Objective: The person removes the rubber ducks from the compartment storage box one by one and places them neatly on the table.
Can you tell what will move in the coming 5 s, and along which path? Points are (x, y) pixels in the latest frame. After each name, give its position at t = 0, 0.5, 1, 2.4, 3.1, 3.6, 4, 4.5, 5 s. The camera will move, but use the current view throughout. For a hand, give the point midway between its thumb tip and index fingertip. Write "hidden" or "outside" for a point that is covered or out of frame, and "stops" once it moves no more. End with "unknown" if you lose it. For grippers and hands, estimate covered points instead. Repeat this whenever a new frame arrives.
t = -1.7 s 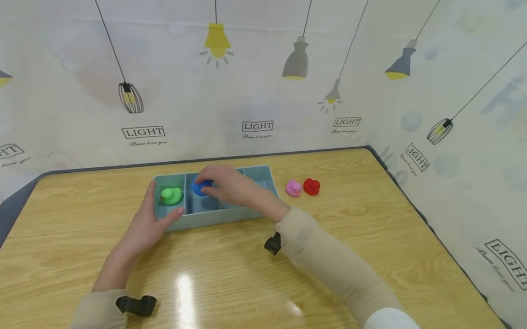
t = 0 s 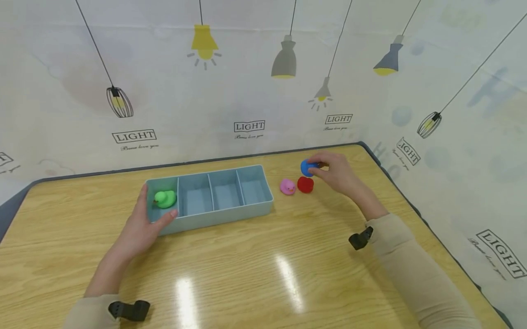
blue rubber duck: (310, 167) (321, 172) (324, 179) stops
right hand: (306, 167) (318, 171) (320, 175) (289, 155) (204, 174) (169, 192) (165, 194) (162, 194) (161, 198)

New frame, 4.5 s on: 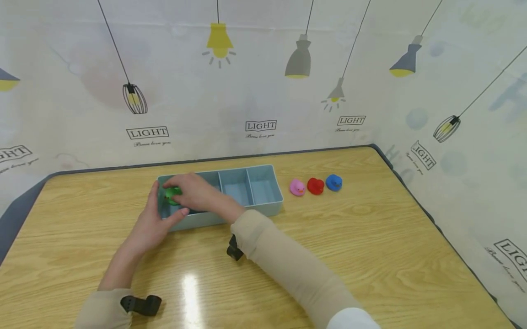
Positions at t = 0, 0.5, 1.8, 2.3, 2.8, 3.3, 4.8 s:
green rubber duck: (173, 195) (172, 197) (178, 184) (238, 168) (298, 161) (353, 165) (352, 180)
right hand: (173, 191) (172, 195) (180, 184) (239, 168) (299, 163) (349, 165) (348, 175)

